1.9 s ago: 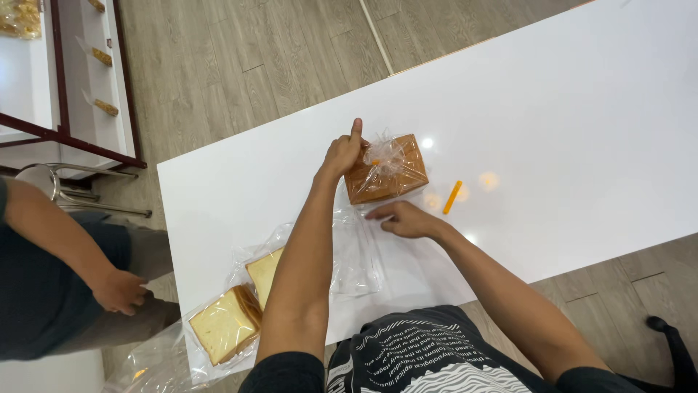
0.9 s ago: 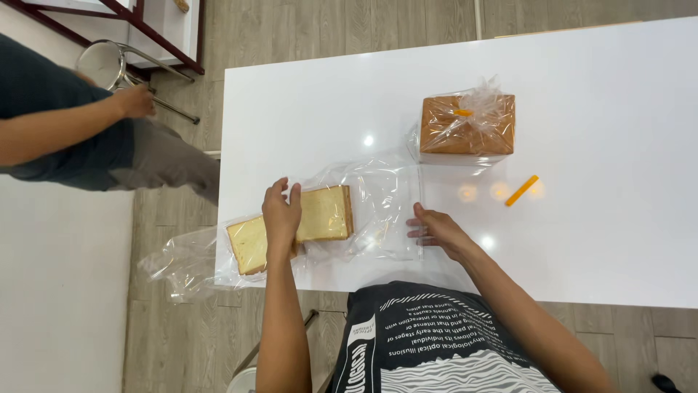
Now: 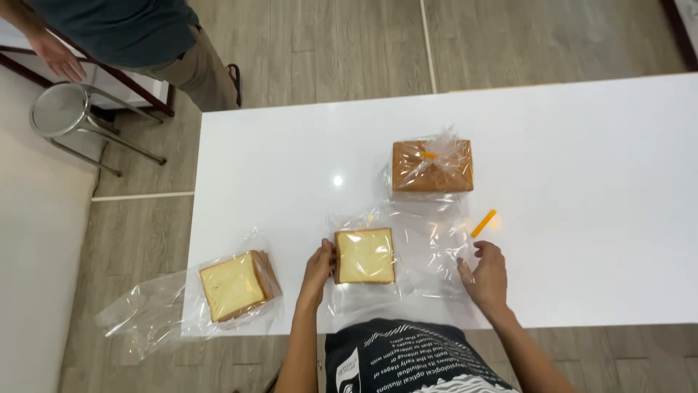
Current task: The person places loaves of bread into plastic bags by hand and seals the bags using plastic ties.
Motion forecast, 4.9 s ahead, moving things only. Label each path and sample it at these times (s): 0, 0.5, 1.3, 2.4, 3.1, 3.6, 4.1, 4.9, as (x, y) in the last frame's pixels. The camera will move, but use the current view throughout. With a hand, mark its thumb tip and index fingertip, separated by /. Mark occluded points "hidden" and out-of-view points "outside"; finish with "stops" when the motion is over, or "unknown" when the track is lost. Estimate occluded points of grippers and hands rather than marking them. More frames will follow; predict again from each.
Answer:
sliced bread in open clear bag: (365, 255) (365, 253) (384, 263) (375, 252) (404, 253) (403, 248) (409, 246) (403, 251)
left hand: (326, 234)/(334, 243) (322, 231)/(336, 238) (376, 251)/(359, 233) (357, 244)/(364, 238) (357, 235)/(362, 228) (370, 233)/(372, 219) (378, 222)/(376, 218) (370, 241)/(372, 228)
right hand: (462, 261)/(477, 246) (419, 246)/(415, 255) (401, 246)/(394, 250) (429, 241)/(434, 260) (463, 235)/(442, 229) (429, 229)/(425, 224) (444, 234)/(442, 218) (431, 216)/(400, 211)

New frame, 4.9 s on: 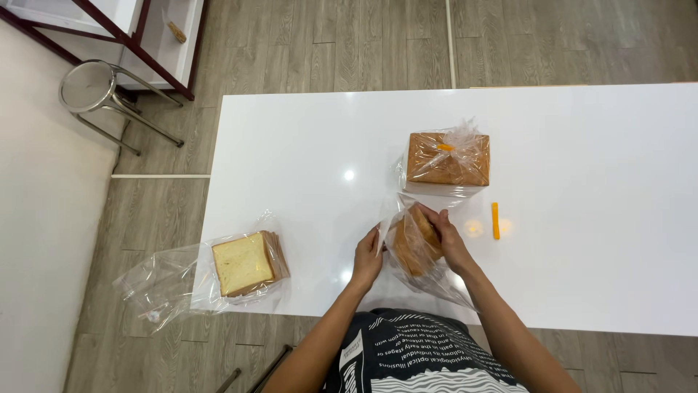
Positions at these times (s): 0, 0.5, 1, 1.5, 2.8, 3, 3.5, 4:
sliced bread in open clear bag: (416, 241) (419, 243) (427, 244) (427, 244) (433, 245) (430, 243) (443, 250) (446, 249)
left hand: (382, 230)/(385, 218) (406, 256)/(404, 195) (415, 271)/(404, 207) (417, 267)/(390, 208) (407, 273)/(395, 219) (407, 274)/(397, 218) (416, 277)/(408, 214) (422, 265)/(415, 219)
right hand: (447, 208)/(415, 202) (462, 205)/(427, 211) (515, 214)/(454, 210) (484, 208)/(461, 165) (520, 289)/(524, 290) (560, 300)/(564, 268) (472, 265)/(481, 264) (485, 264)/(482, 261)

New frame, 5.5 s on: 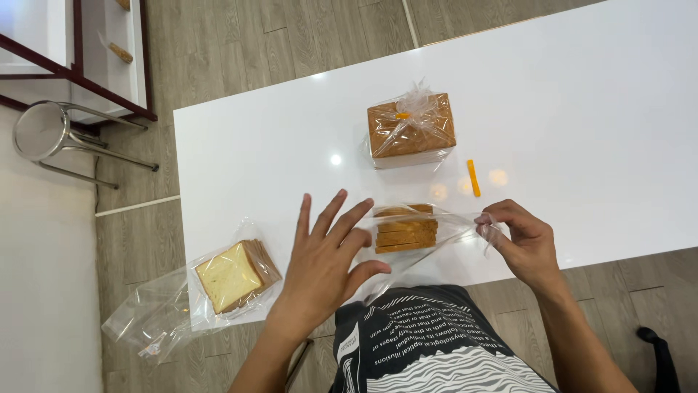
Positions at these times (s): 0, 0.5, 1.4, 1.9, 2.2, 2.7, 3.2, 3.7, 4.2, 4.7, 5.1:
sliced bread in open clear bag: (406, 228) (406, 223) (406, 223) (404, 217) (403, 221) (413, 226) (415, 222) (420, 217) (423, 219) (408, 226) (403, 224)
left hand: (392, 268)/(367, 247) (347, 186)/(351, 168) (371, 226)/(369, 221) (350, 218)/(351, 215) (384, 241)/(380, 233) (434, 278)/(404, 193) (406, 232)/(411, 222) (425, 238)/(412, 189) (414, 228)/(422, 208) (399, 241)/(392, 217) (381, 219)/(388, 211)
right hand: (480, 229)/(479, 223) (483, 217)/(481, 209) (488, 208)/(480, 193) (495, 207)/(485, 208) (480, 217)/(490, 213) (466, 214)/(473, 192) (464, 209)/(465, 201) (451, 211)/(446, 206) (436, 228)/(436, 215) (434, 220)/(438, 220) (431, 219)/(436, 215)

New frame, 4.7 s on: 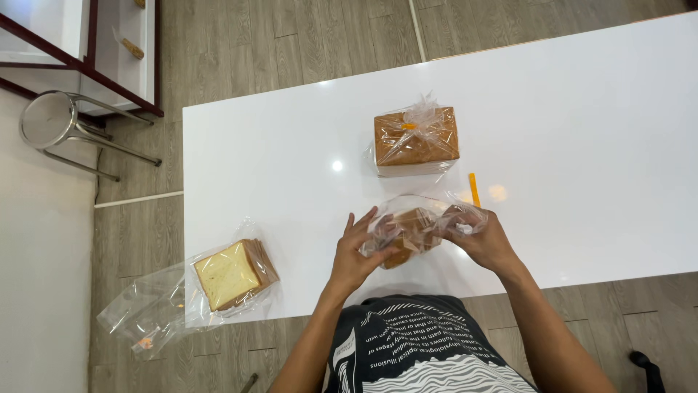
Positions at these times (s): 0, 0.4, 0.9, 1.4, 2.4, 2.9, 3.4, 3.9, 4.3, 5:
left hand: (400, 249)/(393, 225) (383, 227)/(390, 219) (395, 234)/(393, 223) (411, 231)/(406, 222) (392, 221)/(392, 223) (406, 225)/(403, 223) (416, 223)/(412, 212) (413, 219)/(409, 210) (407, 221)/(403, 215) (418, 220)/(415, 204)
right hand: (434, 231)/(439, 231) (432, 229)/(436, 226) (429, 239)/(428, 215) (434, 233)/(431, 218) (429, 221)/(429, 215) (432, 220)/(431, 216) (439, 212)/(436, 212) (448, 228)/(447, 218) (441, 222)/(440, 213) (430, 243)/(424, 199)

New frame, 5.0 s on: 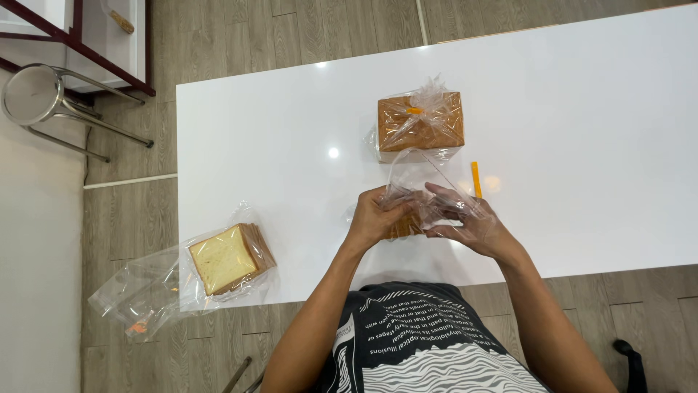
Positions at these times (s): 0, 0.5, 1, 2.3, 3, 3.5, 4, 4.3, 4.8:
left hand: (421, 206)/(419, 190) (426, 213)/(420, 195) (418, 205)/(417, 200) (421, 208)/(417, 197) (401, 210)/(402, 206) (405, 204)/(406, 202) (404, 203)/(406, 197) (392, 210)/(391, 204) (391, 210)/(401, 205)
right hand: (432, 231)/(427, 186) (431, 214)/(434, 199) (485, 206)/(480, 178) (424, 211)/(425, 208) (426, 208)/(429, 206) (416, 210)/(421, 205) (417, 211)/(426, 215) (419, 211)/(424, 218) (419, 216)/(419, 178)

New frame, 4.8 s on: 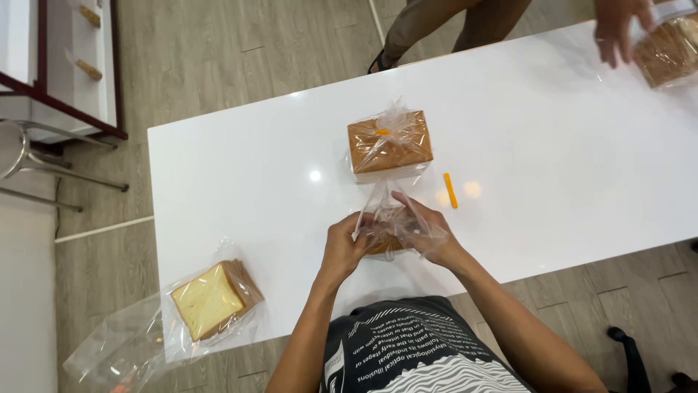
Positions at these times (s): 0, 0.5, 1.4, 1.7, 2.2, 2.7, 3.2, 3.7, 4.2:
left hand: (371, 230)/(379, 224) (379, 228)/(380, 221) (378, 223)/(379, 214) (373, 223)/(378, 215) (374, 219)/(378, 215) (380, 219)/(381, 219) (372, 217)/(377, 213) (377, 220)/(379, 215) (386, 221)/(382, 219)
right hand: (399, 233)/(394, 196) (395, 231)/(392, 215) (407, 230)/(394, 218) (396, 220)/(392, 204) (392, 216)/(395, 212) (393, 219)/(393, 211) (395, 226)/(387, 218) (391, 220)/(399, 210) (390, 215)/(394, 205)

